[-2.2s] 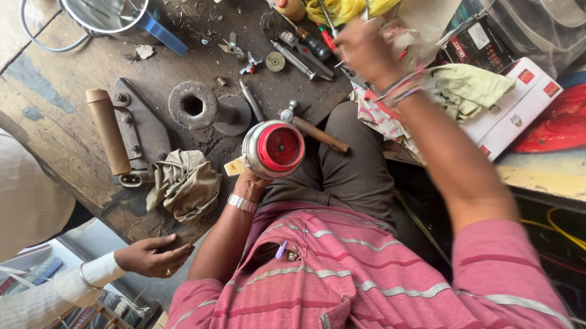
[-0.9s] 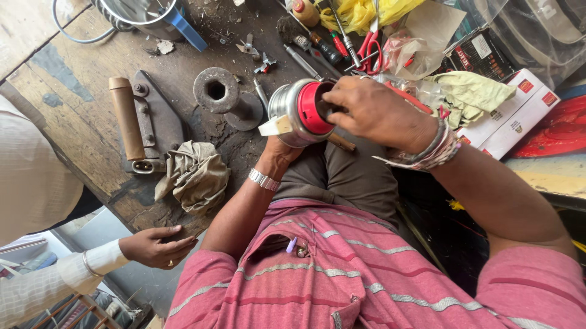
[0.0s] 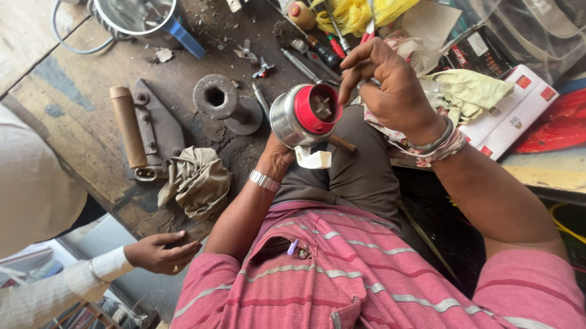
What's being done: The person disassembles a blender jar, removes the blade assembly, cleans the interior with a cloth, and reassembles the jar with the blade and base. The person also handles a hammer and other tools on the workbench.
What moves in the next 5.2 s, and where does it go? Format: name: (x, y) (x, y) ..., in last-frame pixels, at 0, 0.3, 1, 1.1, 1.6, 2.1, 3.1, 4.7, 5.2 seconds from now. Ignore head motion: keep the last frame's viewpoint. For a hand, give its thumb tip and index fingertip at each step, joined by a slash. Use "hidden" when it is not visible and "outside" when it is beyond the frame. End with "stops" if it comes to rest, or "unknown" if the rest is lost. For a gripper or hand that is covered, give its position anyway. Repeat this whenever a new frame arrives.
small steel jar with red base: (304, 116) (306, 116) (301, 121) (299, 117) (323, 122) (314, 124) (323, 123) (290, 142) (286, 137)
round jar coupler: (322, 106) (325, 110) (325, 112) (326, 106) (337, 117) (340, 117) (346, 116) (306, 139) (301, 135)
left hand: (307, 108)/(317, 97) (312, 114)/(317, 94) (304, 112)/(316, 99) (303, 108)/(314, 92) (324, 115)/(336, 95) (320, 126)/(328, 102) (327, 128)/(331, 97) (310, 151)/(307, 125) (307, 151)/(303, 122)
right hand: (363, 94)/(339, 74) (345, 97)/(341, 78) (328, 125)/(321, 104) (331, 119)/(324, 99) (335, 147)/(370, 85) (350, 138)/(341, 126) (338, 143)/(367, 75) outside outside

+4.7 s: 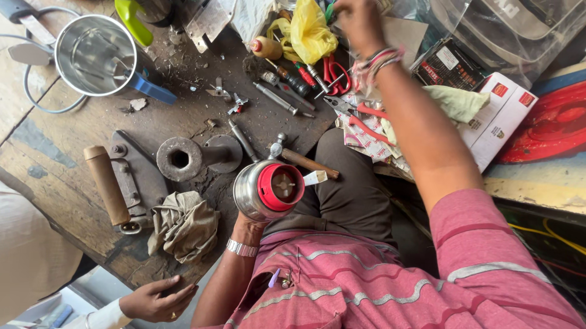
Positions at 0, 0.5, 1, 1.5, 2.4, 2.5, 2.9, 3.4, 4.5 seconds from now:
small steel jar with red base: (268, 190) (264, 185) (262, 185) (263, 185) (261, 178) (261, 178) (259, 177) (266, 183) (264, 174)
round jar coupler: (285, 185) (280, 180) (278, 180) (278, 179) (274, 171) (272, 173) (276, 165) (286, 177) (279, 158)
left hand: (289, 197)/(284, 170) (287, 196)/(279, 167) (276, 188)/(276, 168) (263, 176)/(271, 165) (264, 171)/(271, 158) (263, 171)/(270, 158) (263, 169)/(269, 155) (294, 185)/(290, 157) (267, 158)/(279, 140)
right hand: (327, 21)/(317, 17) (345, 4)/outside unknown

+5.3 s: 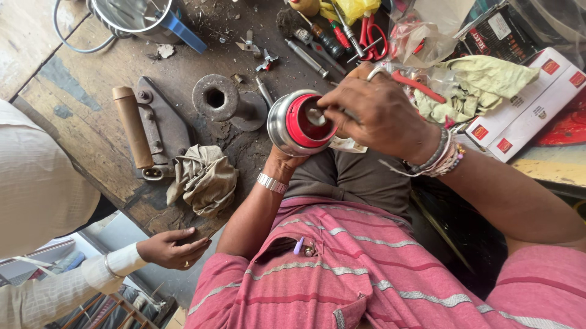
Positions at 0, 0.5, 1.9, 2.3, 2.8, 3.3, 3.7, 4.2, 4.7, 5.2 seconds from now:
small steel jar with red base: (301, 122) (289, 129) (288, 117) (285, 122) (283, 125) (296, 118) (301, 120) stops
round jar coupler: (316, 116) (342, 62) stops
left hand: (299, 112)/(315, 101) (284, 117)/(299, 108) (281, 107)/(297, 96) (278, 112)/(295, 101) (274, 113)/(291, 103) (296, 111)/(308, 97) (300, 111)/(314, 97) stops
right hand: (327, 119)/(325, 101) (352, 66)/(349, 58) (340, 93)/(344, 93) (335, 95)/(341, 90) (333, 94)/(335, 90) (314, 117)/(313, 109) (319, 111)/(314, 103) (325, 113)/(325, 107) (321, 114)/(321, 108) (321, 117)/(316, 110)

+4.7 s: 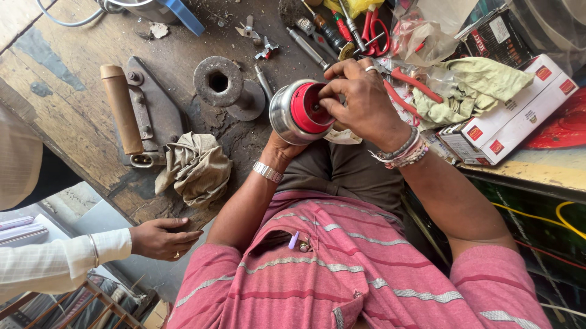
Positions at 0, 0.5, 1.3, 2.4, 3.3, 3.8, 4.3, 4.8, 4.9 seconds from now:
small steel jar with red base: (300, 111) (302, 111) (287, 111) (306, 98) (313, 104) (311, 104) (313, 116) (307, 119) (307, 121)
round jar coupler: (346, 51) (346, 51) (351, 60) (340, 93) (333, 98) (331, 99) (336, 109) (333, 116) (334, 119)
left hand: (301, 101)/(316, 89) (303, 101)/(317, 90) (285, 102)/(298, 90) (309, 95)/(317, 79) (316, 92)/(330, 80) (313, 94)/(326, 82) (317, 105)/(330, 92) (310, 107)/(325, 96) (309, 110)/(325, 99)
right hand: (323, 106)/(323, 99) (323, 109)/(319, 101) (350, 55)/(356, 55) (341, 102)/(339, 90) (358, 86)/(351, 72) (351, 87)/(352, 76) (350, 118)/(333, 118) (332, 131)/(336, 103) (333, 134)/(336, 106)

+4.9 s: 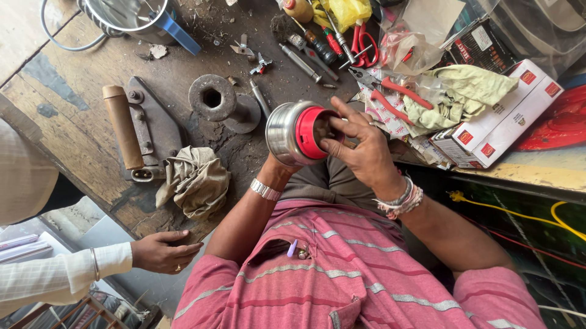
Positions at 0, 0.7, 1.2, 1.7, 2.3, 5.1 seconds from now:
small steel jar with red base: (299, 133) (308, 138) (312, 138) (310, 130) (326, 85) (76, 104)
round jar coupler: (324, 131) (342, 134) hidden hidden hidden hidden
yellow plastic bag: (344, 12) (344, 12) (344, 12) (344, 12) (344, 12) (35, 76)
left hand: (301, 123)/(317, 112) (308, 127)/(317, 111) (313, 142)/(314, 121) (315, 137)/(316, 117) (308, 123)/(308, 107) (62, 77)/(56, 82)
right hand: (324, 145)/(326, 119) (343, 157)/(329, 114) (347, 127)/(341, 122) (335, 155)/(331, 101) (356, 101)/(348, 77) (342, 80)/(340, 54)

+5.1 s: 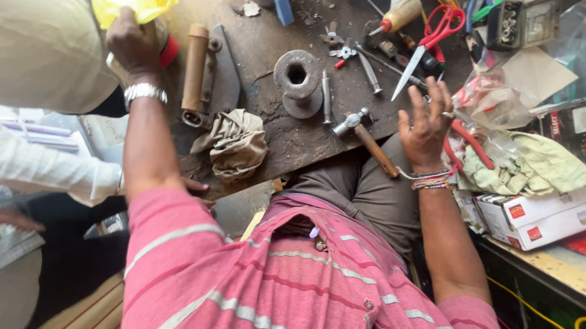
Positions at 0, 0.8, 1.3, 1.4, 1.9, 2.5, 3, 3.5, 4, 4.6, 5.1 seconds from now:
small steel jar with red base: (157, 48) (166, 63) (166, 63) (166, 63) (166, 63) hidden hidden hidden hidden hidden hidden
large steel jar with blue handle: (275, 5) outside (355, 13) (447, 84) (425, 148) (431, 162) (439, 154) (354, 156) (308, 182) (302, 176) (320, 154)
crumpled beige rag: (233, 143) (233, 143) (233, 143) (233, 143) (233, 143) (233, 143) (269, 146) hidden hidden hidden hidden
yellow plastic bag: (133, 9) (210, 18) stops
wooden-handled hammer: (371, 144) (378, 141) (430, 117) (433, 119) (451, 130) stops
red-handled pliers: (461, 137) (461, 137) (461, 137) (461, 137) (461, 137) (461, 137) (461, 137) (461, 137) (465, 137) (448, 132) (464, 139)
left hand: (147, 11)/(141, 13) outside (349, 70)/(345, 35) (384, 127)/(398, 94) (389, 182)/(389, 163) (321, 162)/(331, 118) (264, 153)/(273, 129) (380, 186)/(397, 158) (338, 192)/(341, 182) (331, 188)/(336, 168) (336, 159)/(347, 142)
right hand: (402, 113)/(411, 88) (360, 149)/(359, 125) (424, 122)/(420, 105) (462, 125)/(444, 108) (472, 117)/(447, 101) (465, 139)/(437, 121) (477, 135)/(447, 117) (409, 157)/(405, 139) (420, 127)/(432, 118) (449, 157)/(459, 147) (467, 159)/(462, 150)

